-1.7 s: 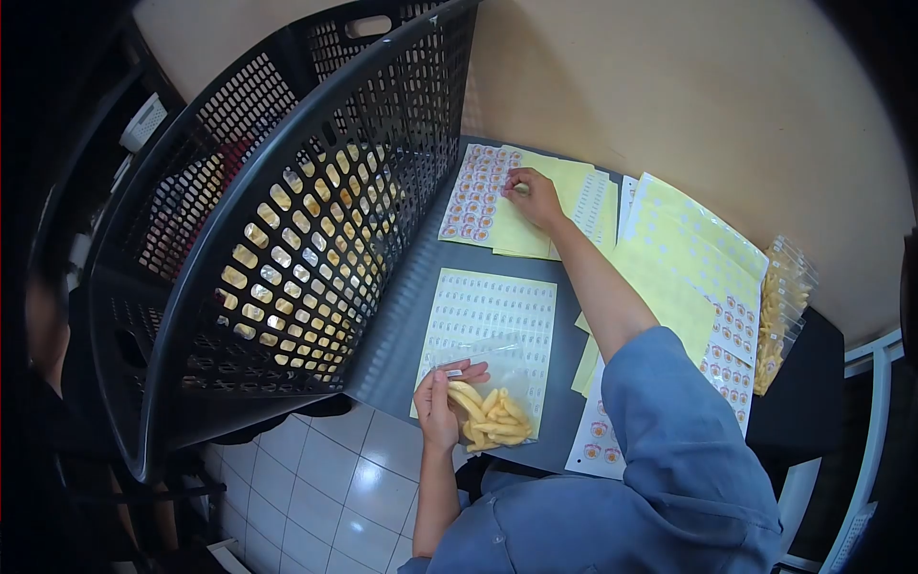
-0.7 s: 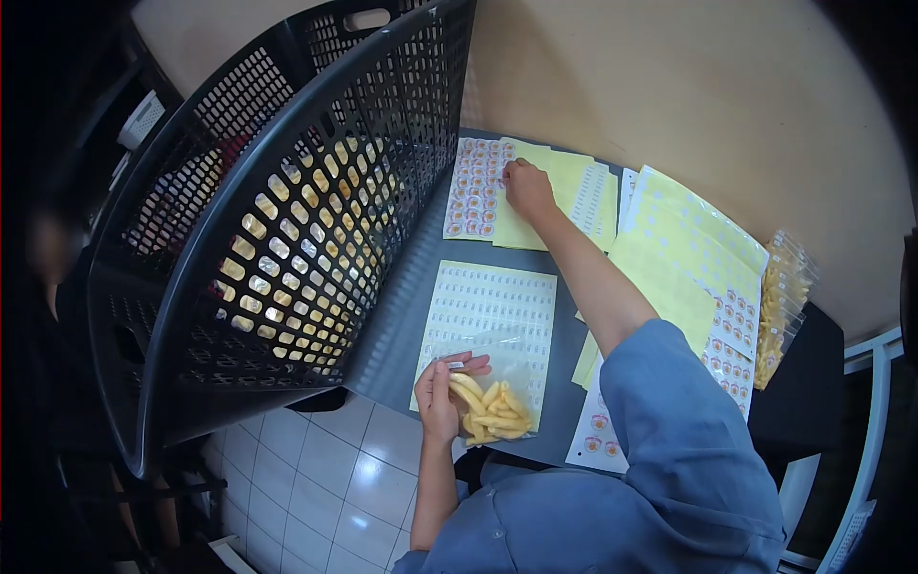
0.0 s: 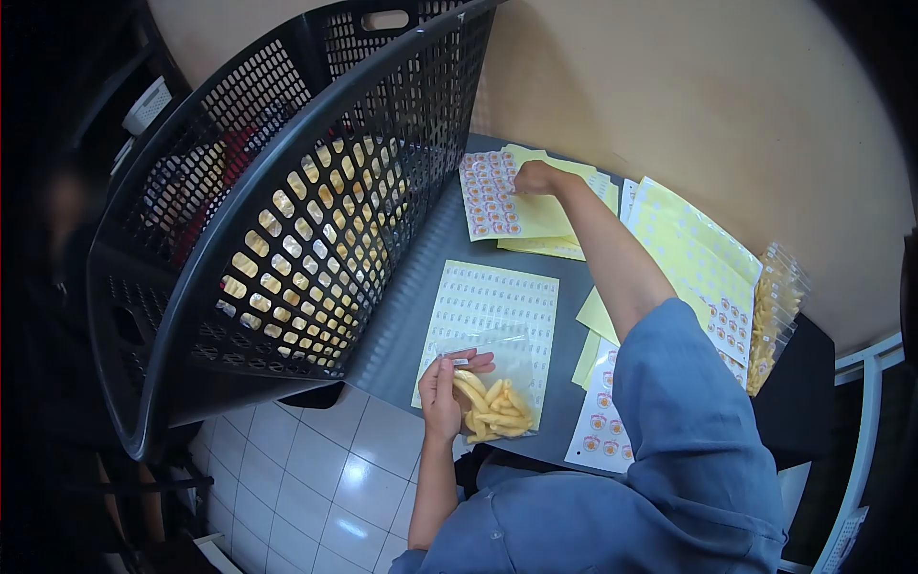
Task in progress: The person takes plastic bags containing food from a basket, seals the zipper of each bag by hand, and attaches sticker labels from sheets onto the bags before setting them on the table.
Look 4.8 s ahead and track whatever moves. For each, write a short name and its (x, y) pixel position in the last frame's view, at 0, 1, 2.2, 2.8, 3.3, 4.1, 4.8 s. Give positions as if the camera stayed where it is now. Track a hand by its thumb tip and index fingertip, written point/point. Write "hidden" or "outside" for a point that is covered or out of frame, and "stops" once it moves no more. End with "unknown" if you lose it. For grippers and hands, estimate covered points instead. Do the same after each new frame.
clear zip bag of yellow snack sticks: (495, 393) (536, 347) (708, 333) (715, 338) (747, 376) (782, 414) (797, 404)
round pink and orange logo sticker: hidden hidden (706, 340) (706, 342) (725, 374) (759, 409) (776, 412)
left hand: (446, 358)/(472, 353) (466, 324)/(493, 310) (699, 367)/(678, 330) (696, 376)/(680, 332) (724, 382)/(715, 352) (757, 412)/(752, 396) (776, 411)/(772, 395)
right hand: (517, 190)/(523, 188) (578, 325)/(594, 231) (717, 343)/(710, 343) (709, 349)/(717, 345) (734, 377)/(760, 335) (768, 405)/(796, 363) (777, 431)/(777, 405)

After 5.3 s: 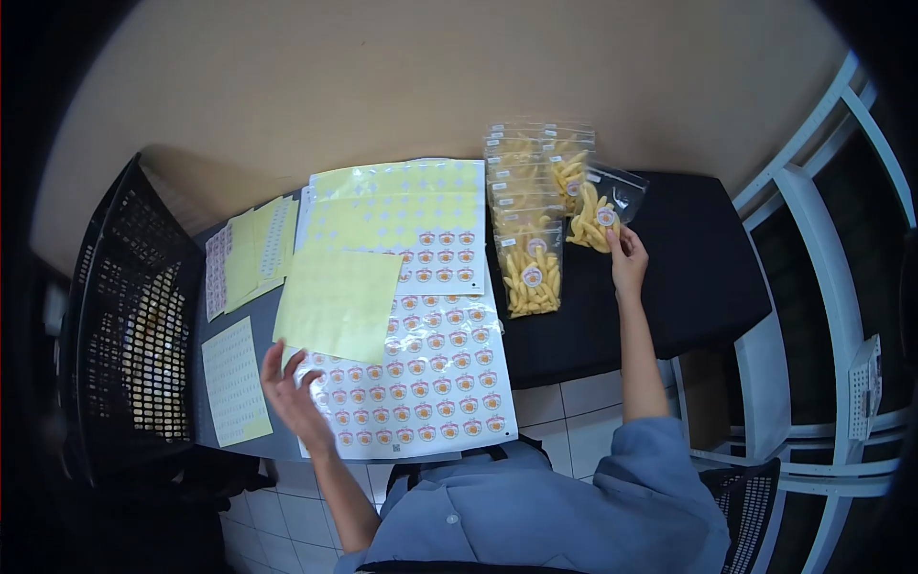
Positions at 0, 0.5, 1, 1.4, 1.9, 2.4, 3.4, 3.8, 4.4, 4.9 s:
clear zip bag of yellow snack sticks: (601, 211) (574, 191) (564, 188) hidden hidden hidden hidden hidden hidden hidden
round pink and orange logo sticker: (605, 217) (577, 202) hidden hidden hidden hidden hidden hidden hidden hidden
left hand: (279, 382)/(272, 349) (252, 427)/(245, 415) (254, 440)/(246, 428) (202, 484)/(197, 469) (180, 517)/(177, 511) (208, 538)/(208, 536) (185, 508)/(185, 480) (166, 423)/(153, 390) (159, 401)/(151, 385) (151, 394)/(140, 388)
right hand: (610, 232)/(615, 225) (579, 211)/(586, 204) (629, 214)/(646, 211) (371, 121)/(371, 102) (55, 375)/(52, 370) (146, 375)/(149, 359) unknown

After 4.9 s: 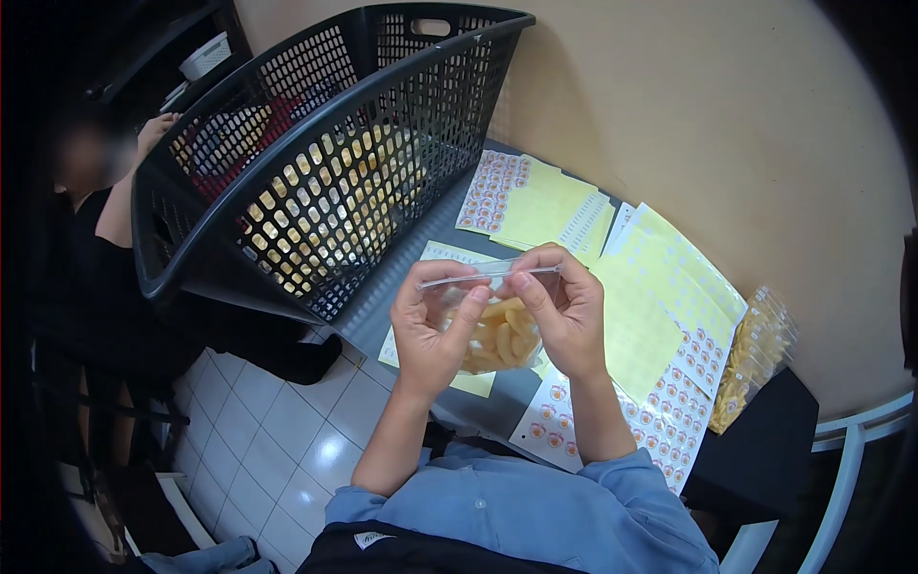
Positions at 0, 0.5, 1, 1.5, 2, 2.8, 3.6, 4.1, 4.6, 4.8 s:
clear zip bag of yellow snack sticks: (495, 324) (487, 325) (492, 329) (495, 328) (500, 324) (516, 311) (522, 289) (510, 297) stops
left hand: (484, 292)/(465, 267) (488, 296)/(454, 240) (488, 297)/(439, 228) (490, 294)/(428, 223) (495, 294)/(439, 229) (505, 278)/(454, 231) (489, 269)/(422, 213) (497, 280)/(449, 223) (507, 283)/(443, 208) (502, 282)/(446, 211)

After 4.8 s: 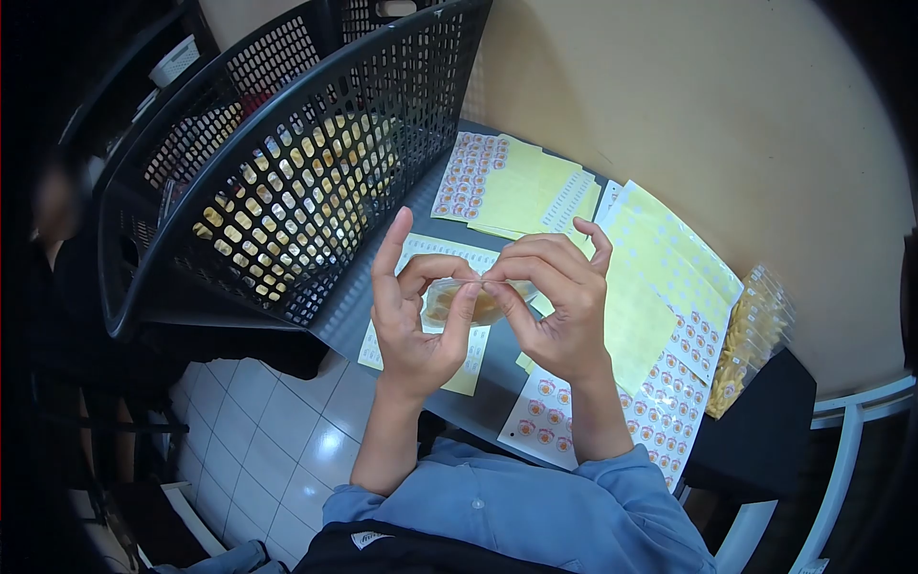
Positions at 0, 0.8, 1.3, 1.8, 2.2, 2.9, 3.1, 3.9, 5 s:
clear zip bag of yellow snack sticks: (478, 303) (453, 310) (402, 321) (392, 288) (408, 279) (419, 308) (420, 315) (427, 268) (480, 360)
small white rectangular label: hidden hidden hidden hidden hidden hidden (423, 400) (435, 402) (483, 327)
left hand: (472, 285)/(400, 213) (416, 288)/(359, 244) (405, 352)/(363, 282) (373, 294)/(385, 276) (395, 285)/(401, 268) (407, 315)/(413, 295) (409, 322)/(414, 301) (419, 280)/(422, 261) (483, 377)/(491, 313)
right hand: (497, 286)/(500, 286) (515, 272)/(521, 271) (487, 280)/(482, 273) (435, 368)/(437, 340) (420, 385)/(422, 359) (423, 406)/(422, 388) (424, 408)/(424, 395) (441, 413)/(441, 411) (498, 330)/(535, 271)

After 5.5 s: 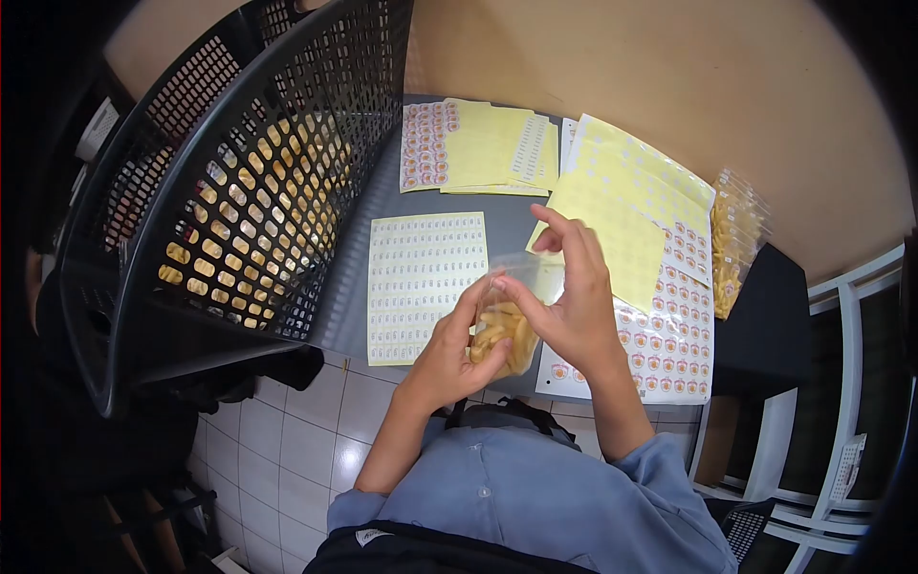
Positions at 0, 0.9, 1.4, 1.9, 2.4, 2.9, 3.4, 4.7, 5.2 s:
clear zip bag of yellow snack sticks: (505, 321) (446, 332) (421, 300) (421, 289) (422, 289) (422, 295) (421, 308) (515, 249) (514, 252)
small white rectangular label: (496, 278) (416, 286) (399, 269) (398, 269) (399, 267) (400, 267) (400, 271) (480, 194) (484, 199)
round pink and orange logo sticker: hidden hidden hidden (450, 116) (449, 118) (448, 119) (456, 130) (535, 267) (531, 269)
left hand: (505, 343)/(497, 274) (408, 283)/(412, 289) (392, 269)/(398, 271) (389, 268)/(398, 272) (390, 268)/(398, 271) (395, 271)/(398, 267) (402, 275)/(402, 271) (520, 290)/(508, 252) (520, 294)/(508, 258)
right hand: (517, 268)/(543, 207) (462, 276)/(449, 226) (461, 125)/(458, 118) (455, 123)/(451, 121) (454, 120)/(455, 121) (448, 121)/(456, 117) (449, 120)/(460, 118) (550, 267)/(553, 268) (542, 267)/(548, 268)

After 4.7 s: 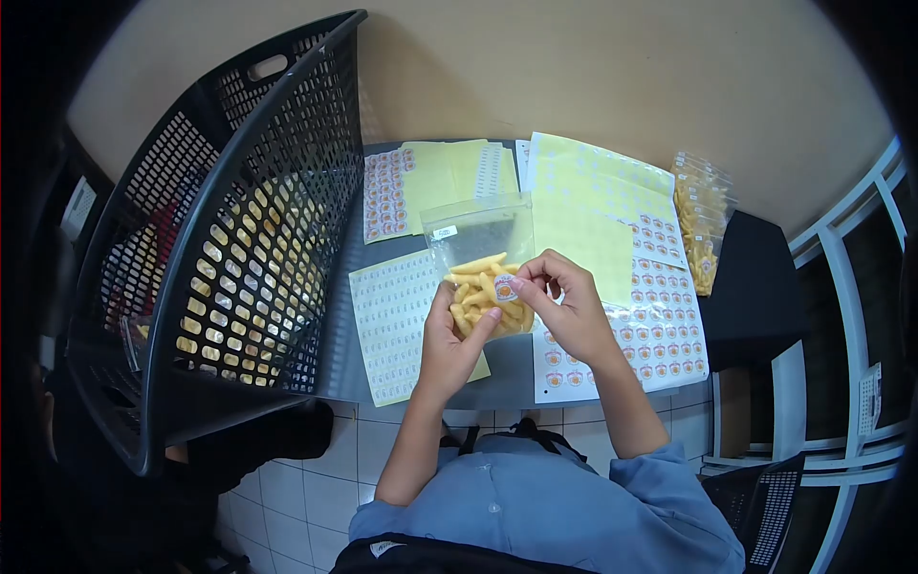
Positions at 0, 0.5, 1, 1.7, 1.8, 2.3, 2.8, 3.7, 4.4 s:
clear zip bag of yellow snack sticks: (483, 276) (483, 279) (501, 281) (601, 272) (614, 272) (653, 271) (686, 270) (727, 231) (718, 223)
small white rectangular label: (445, 232) (448, 236) (459, 244) (558, 230) (574, 226) (611, 234) (651, 253) (717, 211) hidden
round pink and orange logo sticker: (505, 288) (502, 291) (510, 296) (595, 290) (606, 290) (644, 291) (678, 298) (723, 239) hidden
left hand: (497, 311)/(480, 279) (497, 315)/(480, 285) (522, 315)/(493, 281) (580, 290)/(574, 265) (587, 285)/(583, 266) (632, 275)/(627, 266) (674, 290)/(666, 278) (414, 374)/(382, 375) (372, 408)/(339, 421)
right hand: (517, 285)/(521, 285) (511, 287)/(517, 286) (524, 296)/(544, 289) (608, 287)/(643, 258) (620, 286)/(653, 258) (655, 298)/(680, 255) (687, 302)/(696, 261) (720, 248)/(722, 241) (768, 232)/(780, 230)

